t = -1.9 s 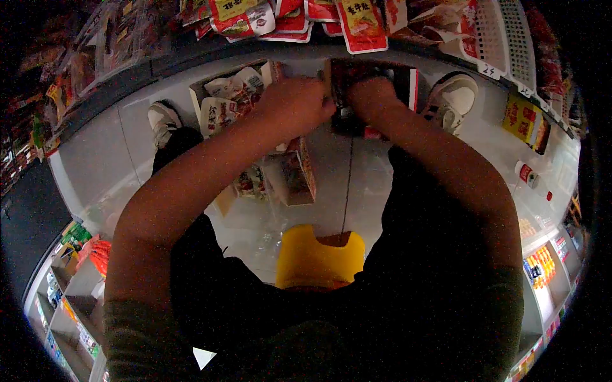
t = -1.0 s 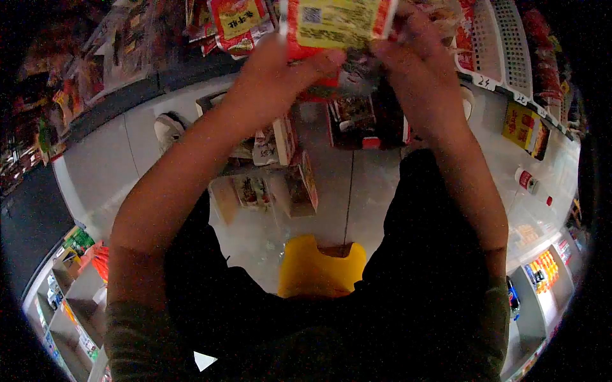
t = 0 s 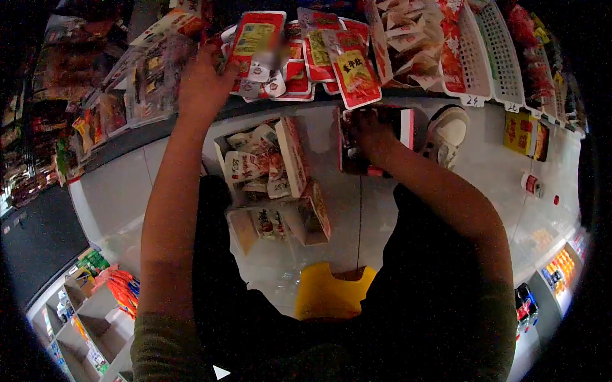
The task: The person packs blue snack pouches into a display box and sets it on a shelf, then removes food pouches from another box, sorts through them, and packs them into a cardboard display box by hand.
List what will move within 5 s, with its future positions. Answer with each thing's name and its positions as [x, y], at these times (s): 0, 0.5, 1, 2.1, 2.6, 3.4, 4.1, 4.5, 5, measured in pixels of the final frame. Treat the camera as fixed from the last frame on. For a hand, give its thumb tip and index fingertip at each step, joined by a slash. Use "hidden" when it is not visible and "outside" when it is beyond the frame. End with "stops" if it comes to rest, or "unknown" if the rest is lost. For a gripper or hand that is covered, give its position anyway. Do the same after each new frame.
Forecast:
stack of red and yellow food pouches: hidden hidden hidden [375, 139] [359, 141] outside [294, 379] [283, 354] [296, 297]
left hand: [233, 64]/[214, 49] [343, 156]/[324, 154] [338, 156]/[329, 155] [352, 156]/[330, 125] [330, 123]/[319, 100] outside outside/[243, 356] outside/[209, 335] [235, 258]/[258, 232]
right hand: [365, 143]/[349, 124] [353, 146]/[345, 134] [370, 155]/[361, 140] [391, 143]/[390, 127] [373, 136]/[371, 128] outside outside/[250, 349] [301, 356]/[270, 304] [295, 304]/[279, 278]

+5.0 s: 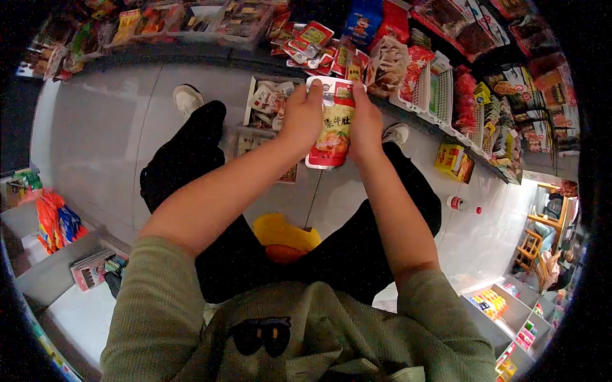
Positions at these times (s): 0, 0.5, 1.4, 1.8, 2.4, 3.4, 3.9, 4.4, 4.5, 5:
stack of red and yellow food pouches: [331, 122] [332, 127] [320, 119] [321, 110] [345, 110] [340, 115] [338, 125] [342, 118] [344, 117] [344, 98]
left hand: [318, 84]/[319, 90] [323, 79]/[336, 95] [308, 72]/[320, 83] [307, 61]/[322, 76] [355, 102]/[344, 92] [346, 97]/[336, 92] [333, 90]/[309, 83] [341, 94]/[335, 90] [347, 92]/[345, 87] [344, 82]/[338, 74]
right hand: [360, 83]/[340, 93] [359, 82]/[334, 92] [325, 100]/[321, 106] [326, 104]/[323, 105] [372, 82]/[357, 80] [368, 79]/[349, 79] [366, 80]/[348, 79] [364, 83]/[344, 81] [365, 78]/[345, 77] [376, 70]/[363, 73]

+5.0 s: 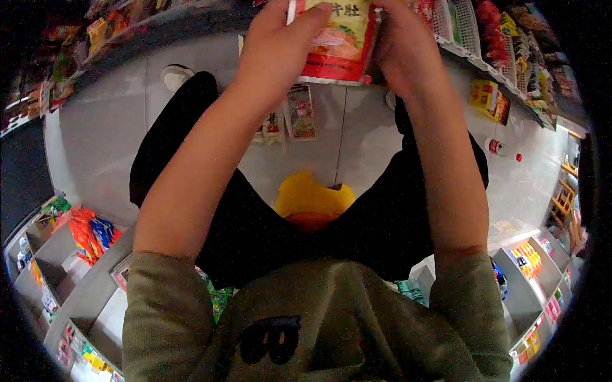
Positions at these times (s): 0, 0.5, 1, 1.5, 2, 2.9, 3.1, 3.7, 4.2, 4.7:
stack of red and yellow food pouches: [337, 29] [331, 4] outside [278, 8] [278, 12] [208, 202] [211, 204] [275, 249] [294, 255] [351, 242]
red cardboard display box: [376, 57] [376, 57] [376, 57] [355, 53] [349, 91] [305, 241] [303, 248] [320, 227] [320, 227] [298, 241]
left hand: [328, 8]/[322, 2] outside outside [267, 4]/[269, 0] [263, 7]/outside [191, 219]/[189, 189] [192, 217]/[191, 190] [273, 260]/[263, 235] [269, 251]/[269, 232] [275, 250]/[246, 225]
right hand: outside outside [360, 32]/[364, 29] [347, 83]/[353, 84] [386, 107]/[387, 105] [270, 274]/[278, 267] [264, 276]/[272, 267] [301, 269]/[309, 229] [301, 259]/[303, 232] [369, 250]/[379, 217]

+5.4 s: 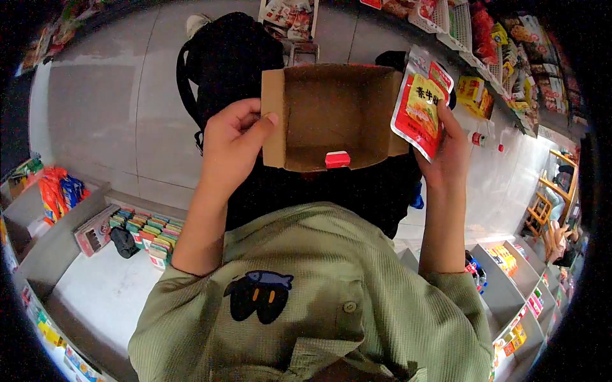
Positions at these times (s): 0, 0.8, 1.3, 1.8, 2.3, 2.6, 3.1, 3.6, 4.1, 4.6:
stack of red and yellow food pouches: [423, 102] [441, 108] [450, 119] [442, 117] [373, 134] [320, 126] [316, 123] [315, 123] [397, 87] [483, 100]
red cardboard display box: [335, 117] [352, 118] [327, 107] [306, 101] [335, 129] [337, 128] [337, 136] [338, 133] [339, 118] [346, 124]
left hand: [272, 115]/[273, 110] [304, 79]/[297, 37] [312, 71]/[321, 58] [268, 71]/[267, 59] [306, 117]/[296, 102] [296, 124]/[290, 105] [303, 133]/[295, 106] [302, 129]/[295, 104] [301, 101]/[291, 95] [328, 83]/[330, 71]
right hand: [445, 102]/[427, 90] [461, 110]/[445, 98] [467, 125]/[453, 109] [457, 126]/[445, 109] [381, 137]/[388, 118] [326, 128]/[333, 115] [315, 131]/[315, 115] [317, 123]/[327, 108] [404, 103]/[414, 74] [501, 112]/[507, 90]

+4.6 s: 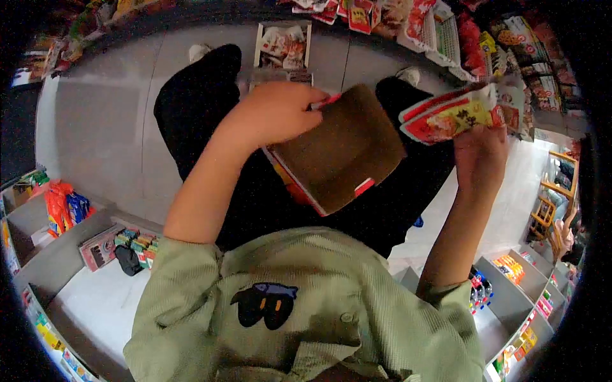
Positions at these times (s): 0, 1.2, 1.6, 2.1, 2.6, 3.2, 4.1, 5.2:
stack of red and yellow food pouches: [461, 115] [389, 62] [369, 71] [361, 65] [363, 62] [363, 60] [367, 57] [367, 57]
red cardboard display box: [335, 150] [375, 76] [367, 78] [363, 77] [364, 75] [362, 76] [372, 66] [372, 66]
left hand: [316, 114]/[319, 102] [358, 75]/[352, 68] [349, 76]/[343, 66] [347, 79]/[341, 67] [349, 77]/[342, 64] [348, 78]/[341, 64] [357, 56]/[356, 53] [358, 56]/[356, 51]
right hand: [479, 124]/[485, 101] [395, 66]/[398, 57] [379, 78]/[380, 70] [367, 70]/[367, 64] [368, 69]/[366, 62] [371, 64]/[368, 59] [375, 66]/[377, 57] [374, 68]/[375, 59]

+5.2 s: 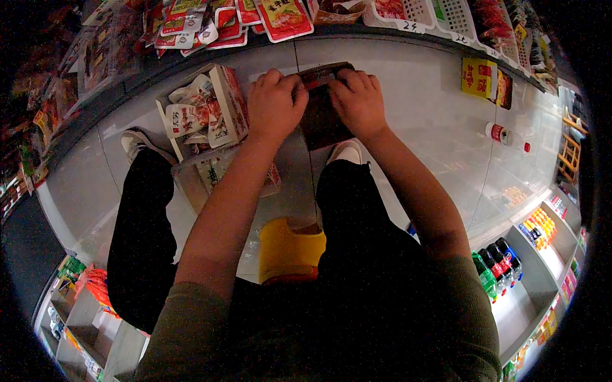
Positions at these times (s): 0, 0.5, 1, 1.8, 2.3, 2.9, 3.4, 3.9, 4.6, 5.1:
stack of red and yellow food pouches: [318, 81] [314, 81] [319, 85] [321, 80] [322, 76] [328, 79] [337, 79] [336, 71] [331, 65] [328, 71]
left hand: [301, 89]/[296, 80] [298, 88]/[294, 78] [296, 87]/[293, 78] [297, 79]/[295, 70] [304, 87]/[301, 67] [314, 78]/[311, 70] [322, 85]/[318, 66] [326, 76]/[314, 70] [325, 65]/[311, 70] [322, 82]/[314, 70]
right hand: [336, 93]/[332, 79] [331, 90]/[325, 79] [333, 109]/[330, 99] [346, 86]/[341, 78] [344, 78]/[345, 66] [314, 118]/[311, 113] [315, 110]/[314, 100] [318, 98]/[321, 90] [316, 100]/[317, 89] [319, 101]/[324, 95]

